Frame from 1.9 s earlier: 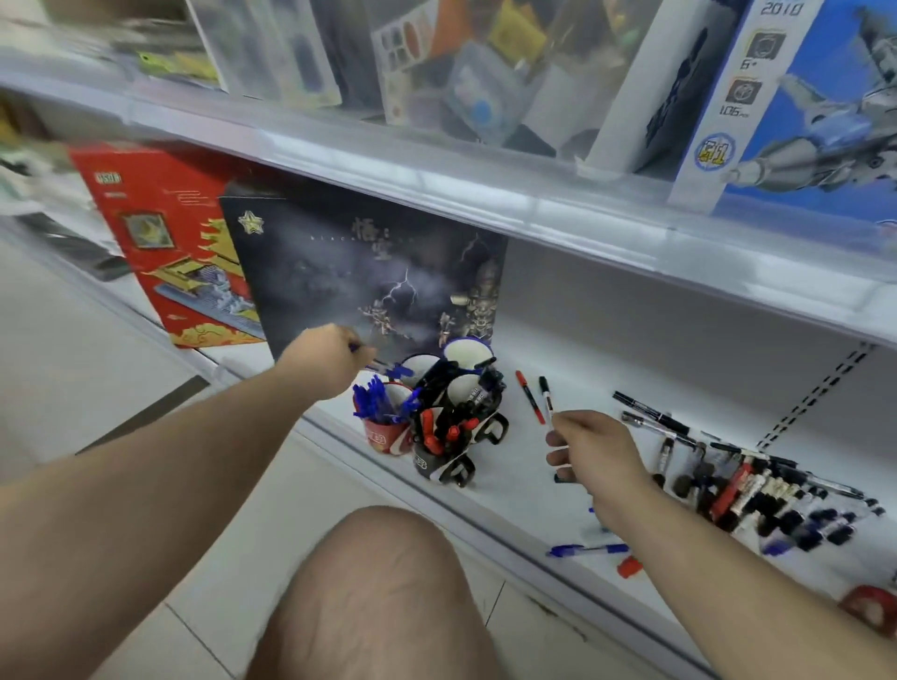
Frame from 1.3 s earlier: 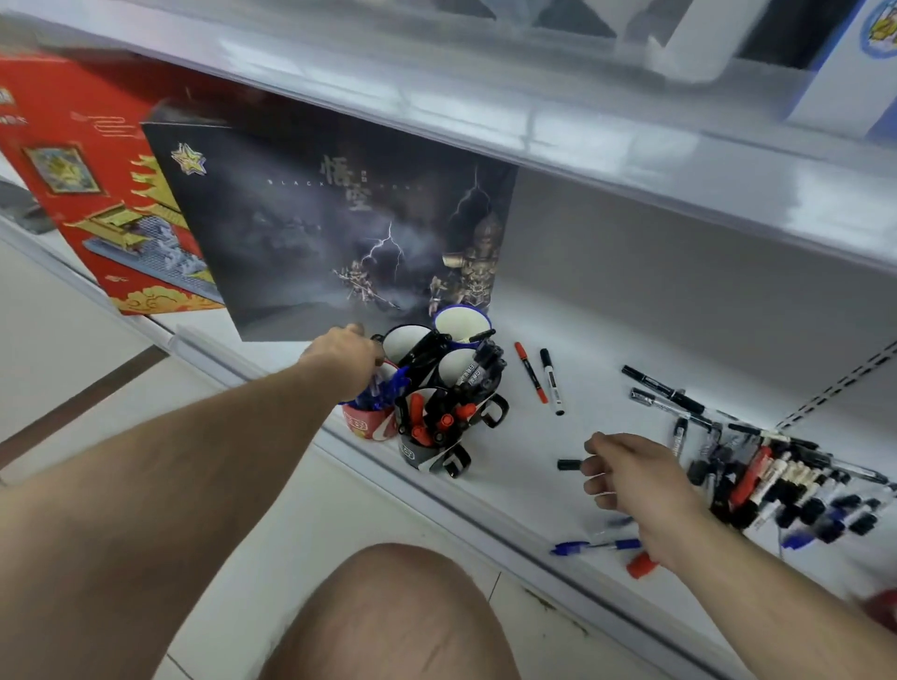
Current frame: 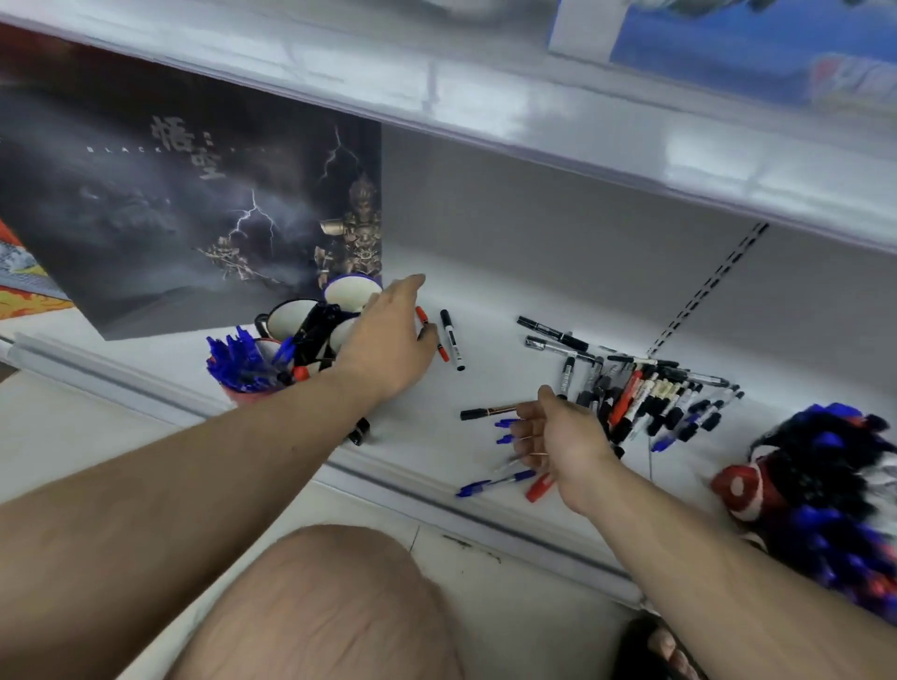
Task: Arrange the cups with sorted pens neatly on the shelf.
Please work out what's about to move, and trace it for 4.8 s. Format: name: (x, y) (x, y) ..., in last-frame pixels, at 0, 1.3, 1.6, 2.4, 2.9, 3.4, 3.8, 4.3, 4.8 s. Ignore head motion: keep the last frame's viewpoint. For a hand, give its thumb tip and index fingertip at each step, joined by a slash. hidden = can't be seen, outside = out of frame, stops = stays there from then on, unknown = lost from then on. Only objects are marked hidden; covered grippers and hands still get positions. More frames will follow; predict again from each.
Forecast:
bunch of blue pens: (513, 430) (518, 396) (502, 343) (514, 409) (493, 400) (499, 413) (494, 419) (495, 430) (485, 436)
blue ballpoint pen: (495, 482) (495, 482) (494, 485) (520, 421) hidden hidden hidden hidden hidden
thick red marker: (542, 485) (605, 444) (557, 482) (561, 417) (624, 391) (575, 429) (547, 438) (541, 461) (582, 464)
grey marker with black cap: hidden hidden hidden hidden hidden (542, 443) (532, 456) (540, 458) (549, 460)
thick white marker with black cap: hidden hidden hidden hidden hidden (588, 501) (602, 514) (616, 521) (632, 529)
thick black marker: hidden (576, 422) (576, 422) (576, 422) (576, 422) (566, 486) (571, 499) (582, 503) (594, 507)
frosted pen with blue tip: hidden hidden (479, 363) (505, 400) (482, 399) (491, 412) (485, 416) (490, 424) (474, 432)
left hand: (429, 323)/(419, 277) (492, 417)/(489, 404) (502, 362)/(492, 363) (525, 432)/(530, 421) (516, 410)/(504, 413) (523, 416)/(514, 423) (514, 428)/(507, 429) (522, 439)/(512, 445) (503, 453)/(502, 449)
right hand: (541, 391)/(515, 416) (607, 468)/(597, 463) (525, 472)/(533, 481) (535, 404)/(538, 409) (563, 391)/(637, 407) (537, 465)/(577, 434) (535, 483)/(555, 442) (547, 488)/(556, 463) (571, 497)/(572, 481)

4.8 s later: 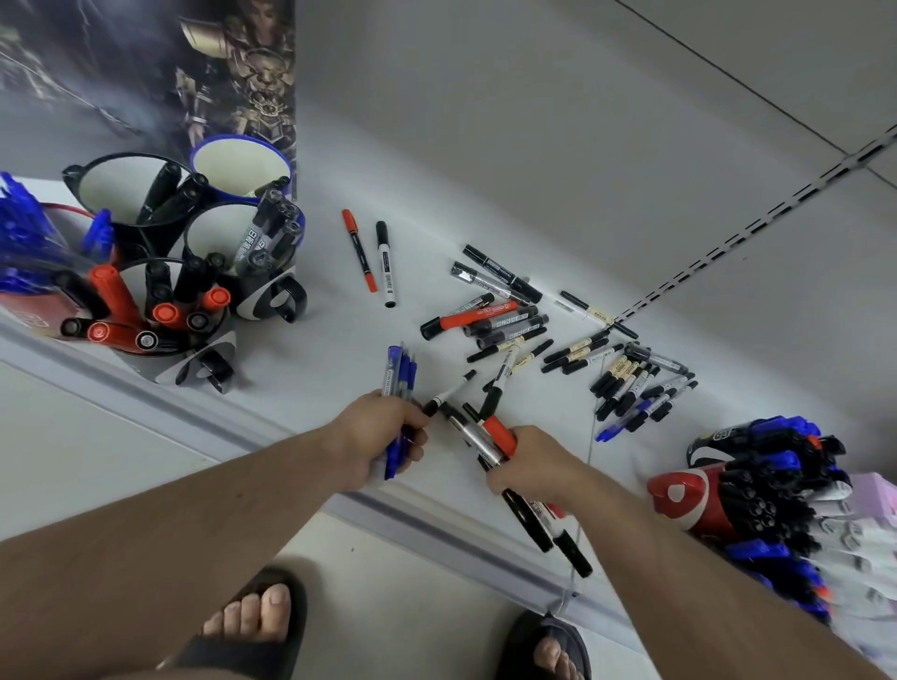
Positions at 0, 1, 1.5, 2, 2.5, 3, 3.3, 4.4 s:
bunch of blue pens: (397, 409) outside outside outside (687, 650) (369, 362) outside outside
thick red marker: (516, 453) outside outside outside outside outside (488, 460) (241, 176)
grey marker with black cap: (476, 437) outside outside outside outside (686, 501) (407, 365) (229, 247)
thick white marker with black cap: (558, 536) outside outside outside (819, 617) (476, 303) outside outside
thick black marker: (521, 512) outside outside outside outside (440, 343) outside outside
thin white marker with black ends: hidden outside outside outside hidden (769, 485) (477, 301) (204, 157)
frosted pen with blue tip: (388, 393) outside outside outside (656, 616) (320, 344) outside outside
left hand: (421, 424)/(420, 419) outside outside outside (796, 676)/outside (483, 385)/(525, 381) (28, 138)/(63, 124) outside
right hand: (494, 486)/(499, 467) (832, 550)/(808, 520) outside/(823, 546) outside unknown

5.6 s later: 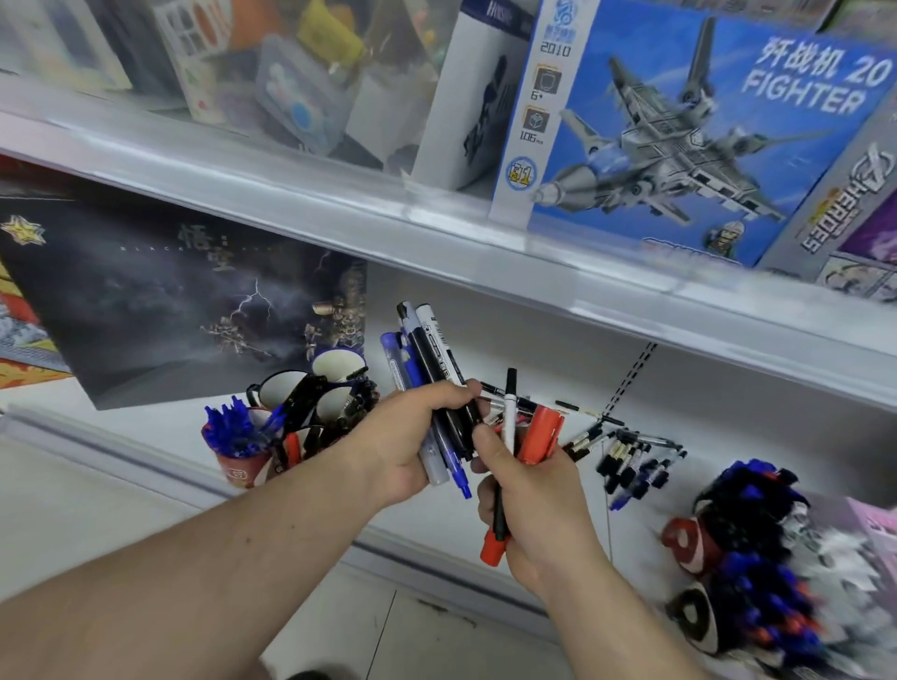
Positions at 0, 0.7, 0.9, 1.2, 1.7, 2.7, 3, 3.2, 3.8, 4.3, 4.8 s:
bunch of blue pens: (432, 414) (233, 416) (205, 416) (212, 409) (226, 399) (227, 393) (187, 406) (194, 400) (216, 403) (285, 390) (447, 432)
thick red marker: (523, 480) (459, 390) (378, 381) (346, 384) (345, 409) (362, 386) (347, 338) (310, 345) (321, 370) (364, 406) (521, 409)
thick white marker with black cap: (446, 365) (382, 416) (327, 428) (311, 441) hidden hidden hidden hidden hidden hidden hidden
thick black marker: (435, 379) (242, 392) (219, 388) (226, 380) (237, 363) (306, 326) (295, 371) (289, 388) hidden hidden hidden
thin white marker with black ends: (506, 442) (439, 389) (360, 376) (333, 384) (336, 381) (344, 369) (331, 331) (301, 344) (300, 353) (344, 391) (482, 396)
thin white marker with black ends: hidden hidden hidden hidden hidden (242, 360) (199, 376) (208, 371) (233, 373) (303, 361) (468, 403)
frosted pen with blue tip: (413, 409) (215, 410) (186, 410) (194, 404) (208, 397) (199, 390) (157, 405) (164, 398) (187, 398) (262, 381) (427, 416)
black pen with yellow band: hidden hidden hidden hidden hidden (204, 357) (164, 379) (170, 369) (195, 364) (312, 373) (436, 383)
left hand: (473, 398)/(483, 395) (274, 411)/(267, 417) (247, 390)/(239, 415) (252, 383)/(244, 407) (257, 368)/(262, 393) (251, 380)/(261, 362) (209, 394)/(219, 375) (217, 387)/(226, 367) (242, 387)/(253, 373) (314, 368)/(326, 369) (481, 416)/(488, 410)
right hand: (474, 428)/(481, 445) (417, 406)/(433, 422) (358, 404)/(377, 413) (332, 410)/(345, 412) (299, 388)/(305, 396) (325, 358)/(322, 376) (315, 355)/(331, 359) (294, 369)/(306, 364) (273, 350)/(295, 363) (326, 365)/(319, 388) (472, 389)/(483, 395)

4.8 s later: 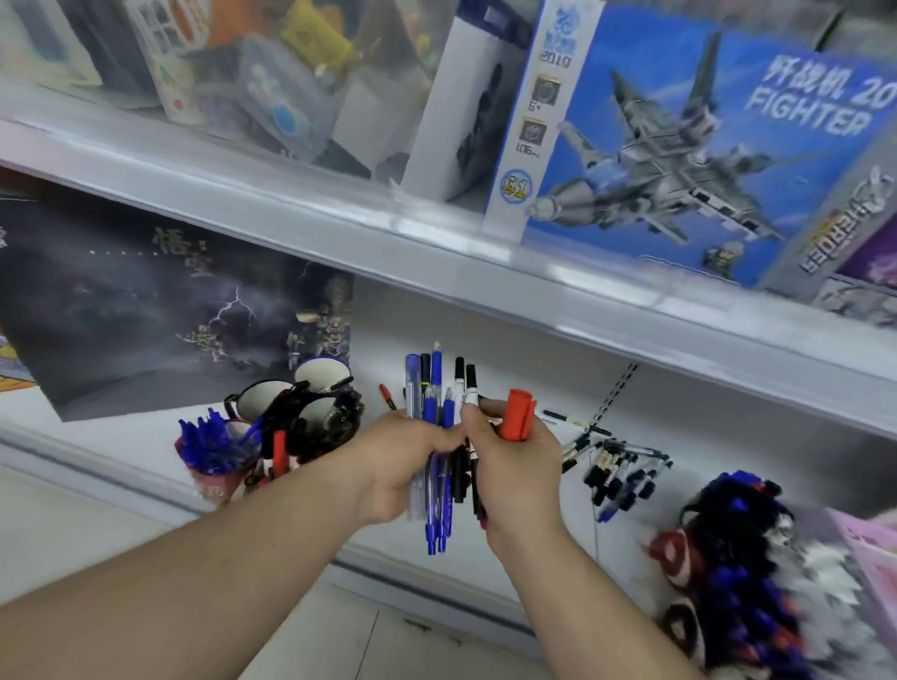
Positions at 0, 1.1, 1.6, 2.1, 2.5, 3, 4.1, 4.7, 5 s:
bunch of blue pens: (436, 451) (657, 504) (674, 511) (680, 517) (682, 514) (706, 525) (685, 504) (693, 517) (700, 522)
thick red marker: (513, 428) (853, 492) (880, 522) (749, 515) (728, 504) (731, 517) (786, 477) (782, 469) (780, 486)
thin white marker with black ends: (472, 414) (757, 467) (827, 533) hidden hidden hidden hidden hidden hidden
thin white marker with black ends: (458, 421) (741, 471) (823, 544) hidden hidden hidden hidden hidden hidden
frosted pen with blue tip: (415, 435) (633, 486) (653, 485) (660, 492) (662, 494) (685, 501) (665, 484) (674, 495) (678, 498)
black pen with yellow band: (425, 400) (637, 451) (663, 460) (671, 466) (673, 465) (706, 474) (673, 452) (683, 466) (688, 469)
left hand: (472, 435)/(478, 428) (685, 488)/(690, 487) (705, 497)/(699, 486) (708, 504)/(712, 497) (714, 504)/(713, 497) (736, 525)/(758, 515) (710, 492)/(718, 482) (719, 507)/(729, 497) (725, 512)/(733, 502)
right hand: (463, 407)/(474, 413) (806, 494)/(824, 529) (873, 539)/outside (778, 529)/(772, 527) (725, 519)/(740, 514) (739, 528)/(748, 536) (795, 456)/(794, 449) (803, 455)/(799, 450) (790, 472)/(785, 470)

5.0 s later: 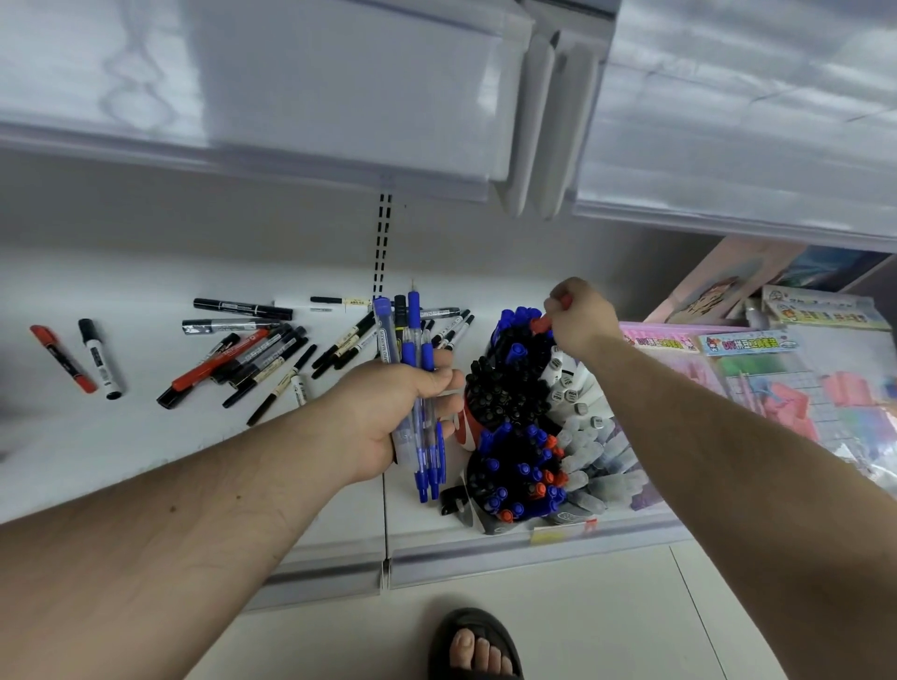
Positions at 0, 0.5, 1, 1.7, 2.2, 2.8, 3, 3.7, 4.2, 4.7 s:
bunch of blue pens: (423, 401) (415, 400) (410, 425) (386, 437) (421, 449) (437, 445) (445, 446) (425, 450) (406, 447) (384, 400)
frosted pen with blue tip: (394, 379) (385, 378) (394, 391) (558, 386) (555, 412) (640, 463) (610, 470) (591, 480) hidden hidden
black pen with yellow band: (404, 336) (396, 333) (386, 349) (360, 388) (399, 410) (419, 415) (426, 420) (404, 419) (387, 416) (344, 376)
left hand: (452, 378)/(461, 362) (444, 376)/(453, 360) (456, 392)/(456, 412) (440, 308)/(434, 366) (491, 382)/(483, 402) (484, 395)/(474, 422) (488, 399)/(478, 427) (473, 401)/(476, 418) (453, 400)/(452, 411) (403, 325)/(420, 346)
right hand: (556, 297)/(554, 296) (489, 326)/(523, 303) (432, 287)/(447, 306) (485, 304)/(511, 253) (608, 381)/(612, 409) (697, 436)/(681, 436) (633, 440)/(629, 435) (620, 457)/(621, 465) (623, 468)/(615, 475) (438, 393)/(443, 429)

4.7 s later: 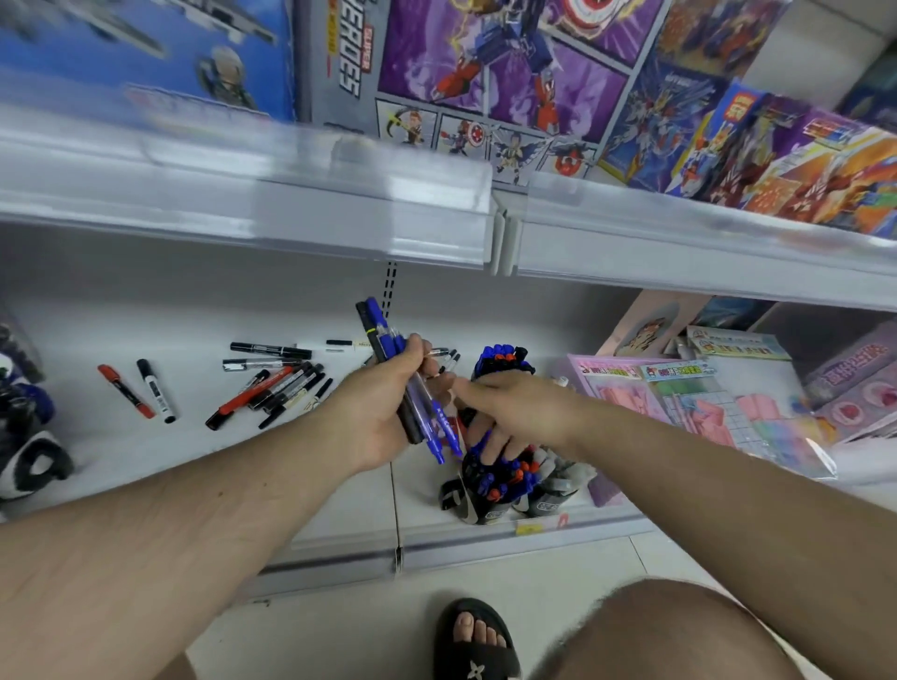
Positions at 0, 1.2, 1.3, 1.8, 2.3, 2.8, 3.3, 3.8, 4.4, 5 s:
bunch of blue pens: (416, 386) (108, 404) (91, 407) outside outside outside outside stops
black pen with yellow band: (390, 373) (1, 386) outside outside outside outside outside outside outside (316, 364)
blue ballpoint pen: hidden (22, 367) (1, 364) outside outside outside outside outside hidden hidden
left hand: (426, 341)/(437, 353) (35, 333)/(61, 371) (29, 347)/(43, 376) outside outside outside outside outside outside (265, 398)/(261, 401)
right hand: (449, 380)/(450, 410) (197, 420)/(118, 421) (182, 419)/(134, 435) outside outside outside outside outside outside (359, 328)/(347, 335)

